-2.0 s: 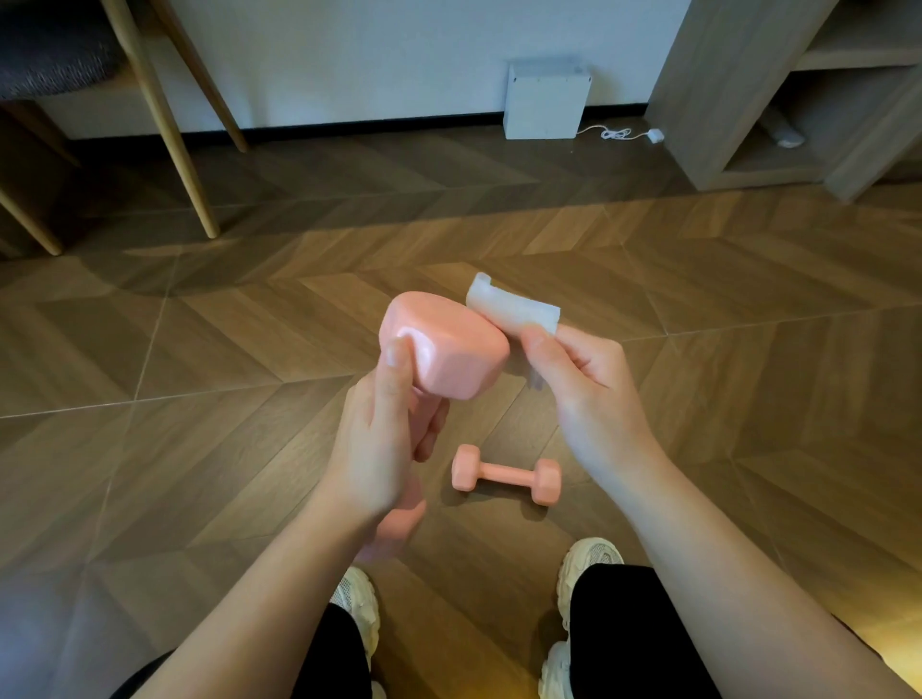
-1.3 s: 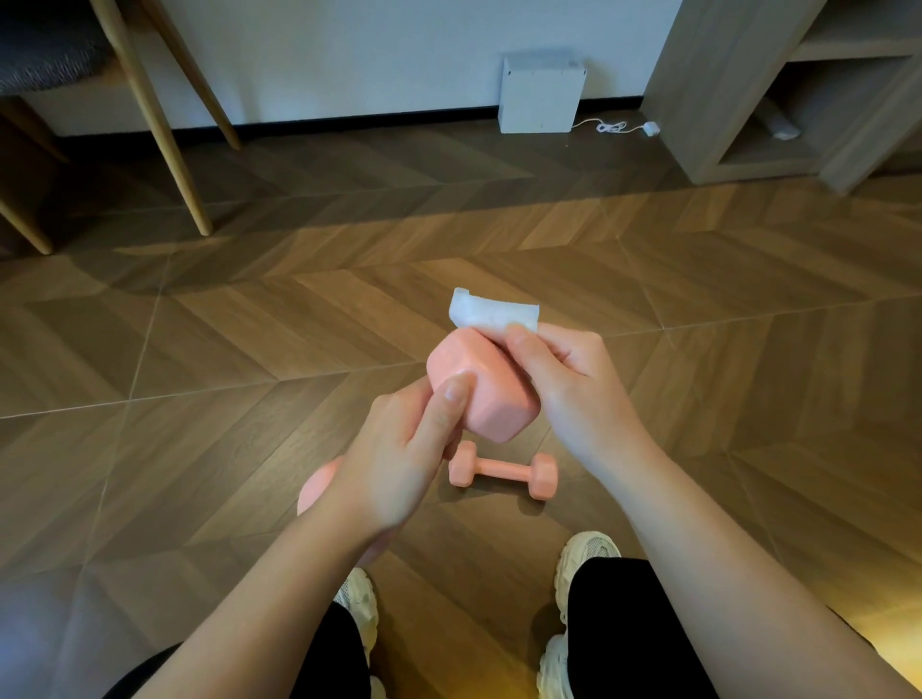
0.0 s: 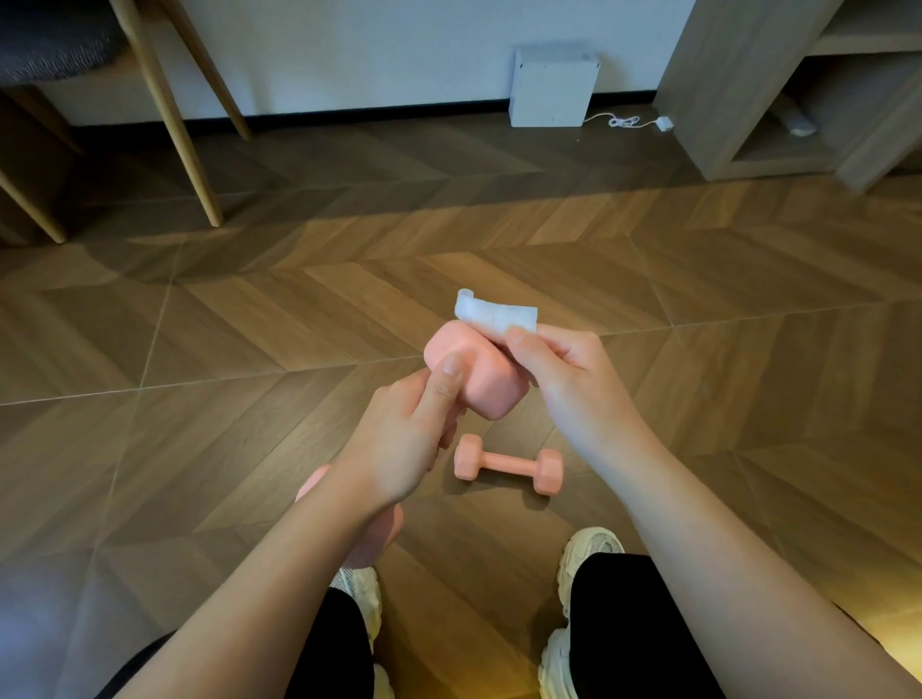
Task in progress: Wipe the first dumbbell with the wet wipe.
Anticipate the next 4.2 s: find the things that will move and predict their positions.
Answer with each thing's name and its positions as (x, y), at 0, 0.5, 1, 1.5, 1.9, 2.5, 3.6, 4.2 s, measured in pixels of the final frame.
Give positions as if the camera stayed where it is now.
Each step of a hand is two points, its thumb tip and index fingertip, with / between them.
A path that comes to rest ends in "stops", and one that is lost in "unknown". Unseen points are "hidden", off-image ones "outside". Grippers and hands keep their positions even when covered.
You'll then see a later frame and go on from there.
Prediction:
pink dumbbell: (415, 437) (415, 434) (420, 429) (392, 415) (398, 414) (378, 360) (325, 371) (319, 347)
white wet wipe: (496, 316) (499, 316) (492, 313) (511, 345) (521, 379) (523, 357) (423, 364) (446, 336)
left hand: (456, 348)/(451, 433) (448, 344)/(438, 428) (437, 329)/(451, 417) (483, 407)/(449, 407) (490, 423)/(444, 395) (380, 291)/(390, 319) (330, 313)/(314, 347) (303, 274)/(292, 321)
right hand: (507, 329)/(505, 379) (512, 331)/(509, 382) (506, 331)/(532, 393) (485, 354)/(472, 386) (474, 395)/(473, 408) (467, 378)/(464, 369) (399, 423)/(402, 335) (397, 442)/(409, 332)

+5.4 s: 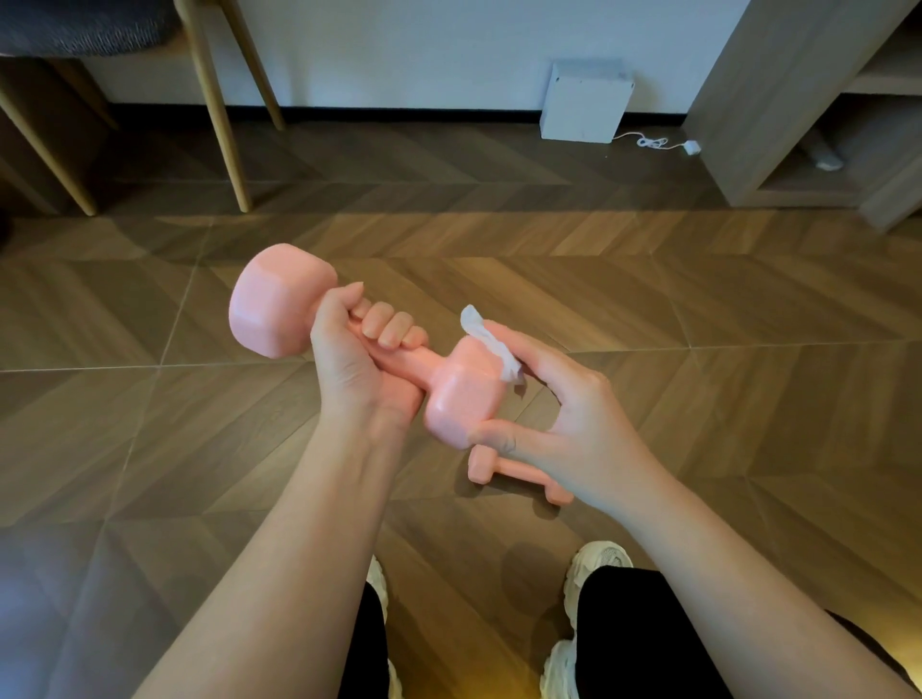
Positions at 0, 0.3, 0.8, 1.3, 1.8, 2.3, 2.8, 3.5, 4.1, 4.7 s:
white wet wipe: (491, 343) (504, 320) (496, 334) (485, 367) (476, 346) (490, 343) (497, 350) (499, 343) (501, 352) (491, 364)
left hand: (370, 287)/(357, 319) (364, 271)/(370, 304) (361, 275)/(349, 314) (372, 288)/(361, 320) (371, 293)/(368, 323) (367, 277)/(359, 314) (377, 288)/(367, 321) (363, 264)/(369, 301) (374, 279)/(364, 317) (377, 288)/(370, 324)
right hand: (459, 441)/(477, 321) (445, 438)/(475, 328) (445, 444)/(470, 330) (459, 427)/(469, 337) (441, 469)/(455, 338) (454, 441)/(473, 325) (452, 437)/(462, 334) (454, 435)/(463, 353) (464, 430)/(480, 336) (469, 420)/(477, 334)

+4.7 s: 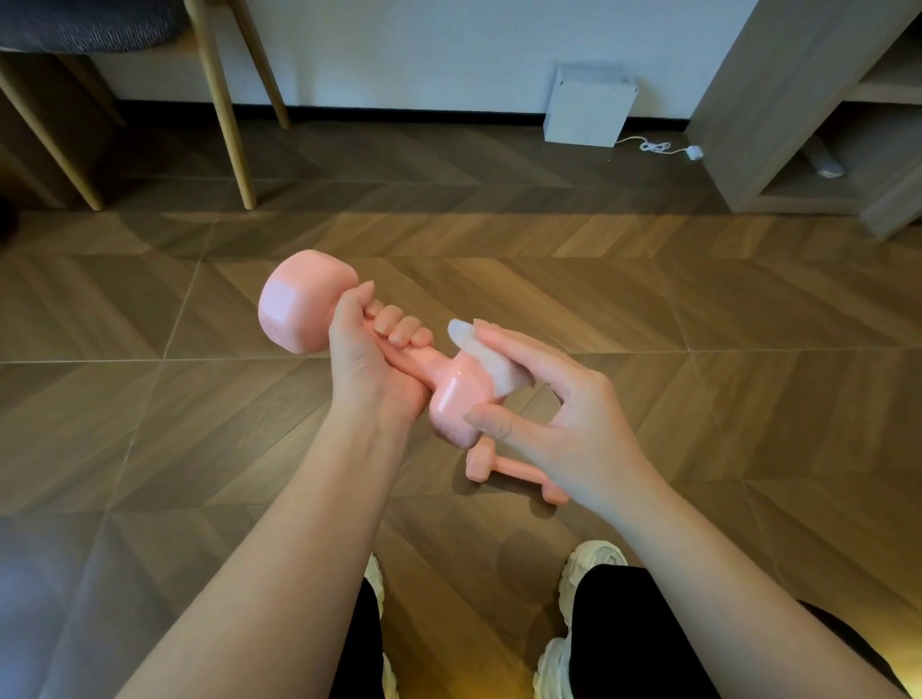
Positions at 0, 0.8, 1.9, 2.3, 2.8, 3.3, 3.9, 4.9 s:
pink dumbbell: (389, 347) (381, 325) (383, 339) (375, 345) (387, 337) (383, 345) stops
white wet wipe: (490, 359) (493, 329) (487, 344) (476, 343) (496, 337) (485, 350) (482, 337) (483, 359)
left hand: (380, 284)/(373, 319) (371, 263)/(370, 294) (379, 277)/(365, 309) (369, 279)/(360, 310) (373, 270)/(366, 302) (375, 289)/(362, 315) (379, 278)/(375, 305) (379, 288)/(367, 317)
right hand: (467, 413)/(477, 329) (445, 432)/(475, 319) (454, 432)/(470, 331) (438, 447)/(467, 329) (442, 452)/(482, 329) (451, 431)/(469, 334) (449, 446)/(468, 323) (452, 426)/(471, 335)

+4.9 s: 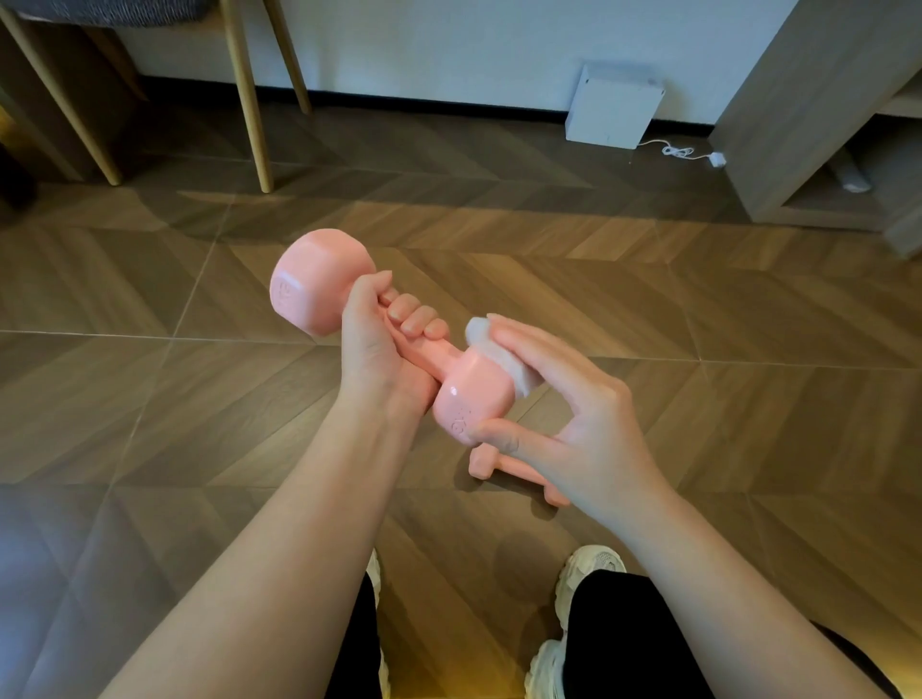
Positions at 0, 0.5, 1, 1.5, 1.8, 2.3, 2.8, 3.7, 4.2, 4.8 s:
pink dumbbell: (399, 337) (403, 331) (403, 333) (402, 344) (399, 336) (416, 335) (433, 340) (430, 340) (438, 338) (454, 337)
white wet wipe: (503, 356) (508, 325) (513, 333) (497, 371) (479, 383) (483, 408) (489, 408) (491, 409) (498, 408) (506, 401)
left hand: (398, 277)/(385, 306) (389, 263)/(389, 293) (397, 269)/(387, 301) (402, 275)/(389, 304) (401, 270)/(391, 299) (446, 269)/(427, 300) (473, 283)/(448, 320) (464, 272)/(453, 290) (472, 287)/(455, 300) (473, 262)/(471, 296)
right hand: (468, 422)/(492, 331) (449, 437)/(493, 321) (463, 439)/(485, 335) (462, 436)/(484, 342) (463, 433)/(476, 350) (457, 471)/(457, 384) (475, 464)/(465, 392) (469, 459)/(479, 396) (459, 460)/(480, 397) (463, 462)/(490, 397)

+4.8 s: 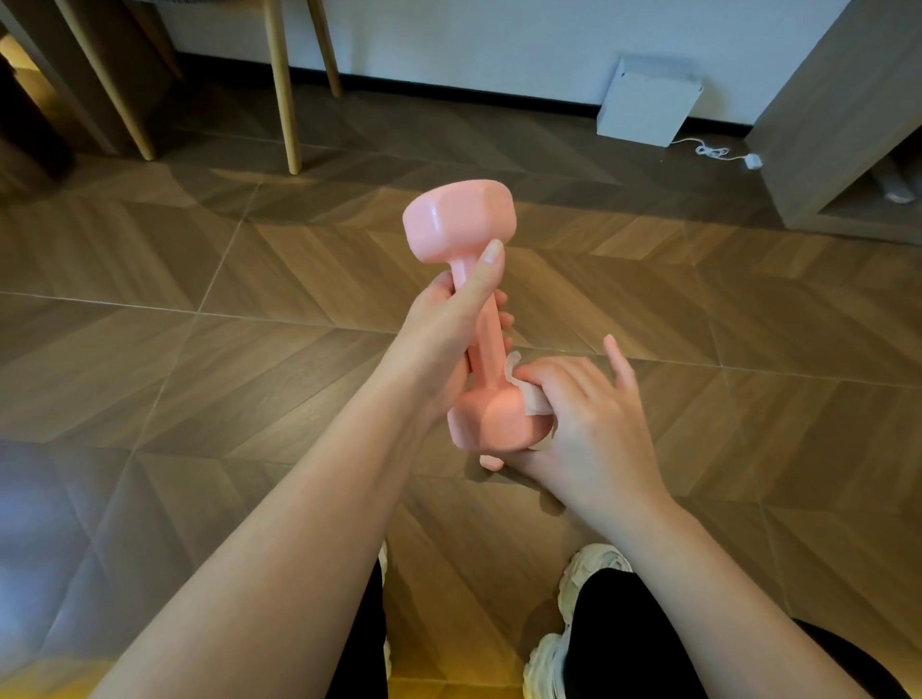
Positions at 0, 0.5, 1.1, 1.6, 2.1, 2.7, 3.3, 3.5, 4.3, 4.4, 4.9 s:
pink dumbbell: (481, 323) (469, 328) (463, 335) (458, 332) (460, 332) (461, 328) (476, 332) (463, 342) stops
white wet wipe: (529, 391) (520, 395) (512, 398) (509, 403) (507, 406) (507, 397) (515, 399) (501, 410) (502, 407) (499, 410) (507, 403)
left hand: (505, 248)/(500, 283) (505, 279)/(490, 289) (509, 273)/(489, 302) (504, 275)/(483, 302) (507, 278)/(484, 301) (500, 280)/(485, 293) (512, 295)/(499, 295) (524, 293)/(487, 311) (517, 292)/(489, 310) (509, 284)/(492, 303) (504, 297)/(491, 303)
right hand: (482, 449)/(513, 385) (479, 445)/(504, 390) (484, 449)/(499, 397) (477, 450)/(492, 394) (468, 455)/(492, 398) (474, 452)/(497, 398) (489, 455)/(509, 400) (472, 448)/(494, 407) (479, 461)/(497, 414) (473, 459)/(492, 416) (493, 465)/(499, 409)

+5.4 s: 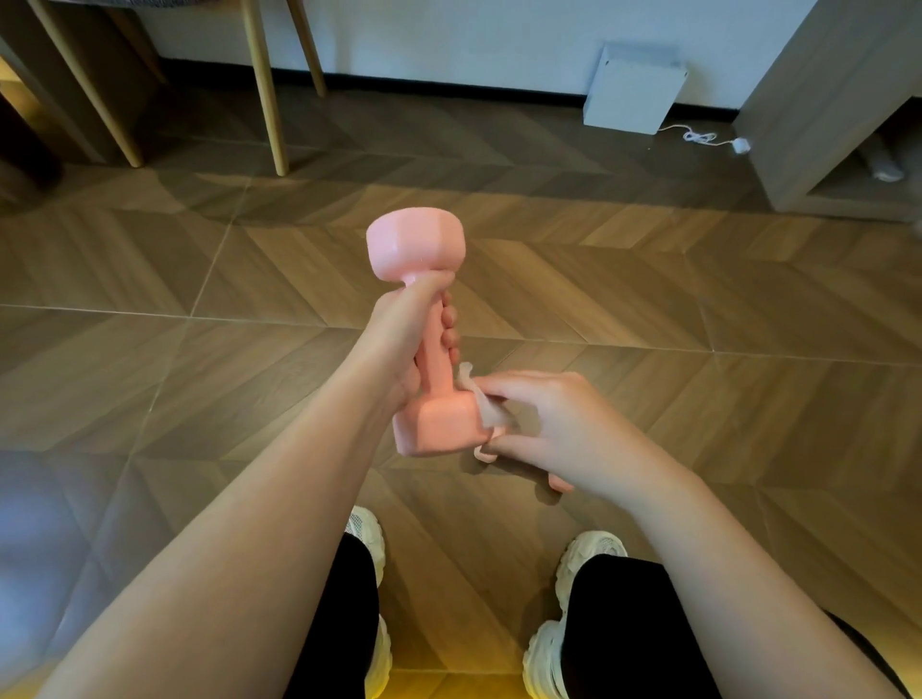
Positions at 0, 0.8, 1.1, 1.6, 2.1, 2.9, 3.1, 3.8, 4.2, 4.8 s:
pink dumbbell: (431, 336) (470, 343) (482, 362) (451, 354) (469, 369) (458, 360) (467, 364) (469, 366) (465, 374) (459, 378)
white wet wipe: (486, 402) (588, 276) (578, 274) (570, 305) (572, 289) (569, 304) (575, 288) (568, 289) (562, 302) (563, 306)
left hand: (456, 277)/(446, 299) (551, 339)/(510, 335) (571, 375)/(529, 347) (539, 331)/(484, 343) (553, 394)/(511, 373) (536, 347)/(489, 352) (551, 380)/(507, 354) (554, 386)/(520, 356) (534, 331)/(495, 356) (558, 385)/(505, 360)
right hand: (475, 439)/(457, 389) (591, 299)/(576, 333) (586, 298)/(568, 304) (578, 317)/(566, 349) (579, 312)/(577, 360) (582, 316)/(545, 334) (586, 307)/(548, 292) (585, 310)/(547, 300) (584, 323)/(560, 361) (575, 323)/(555, 347)

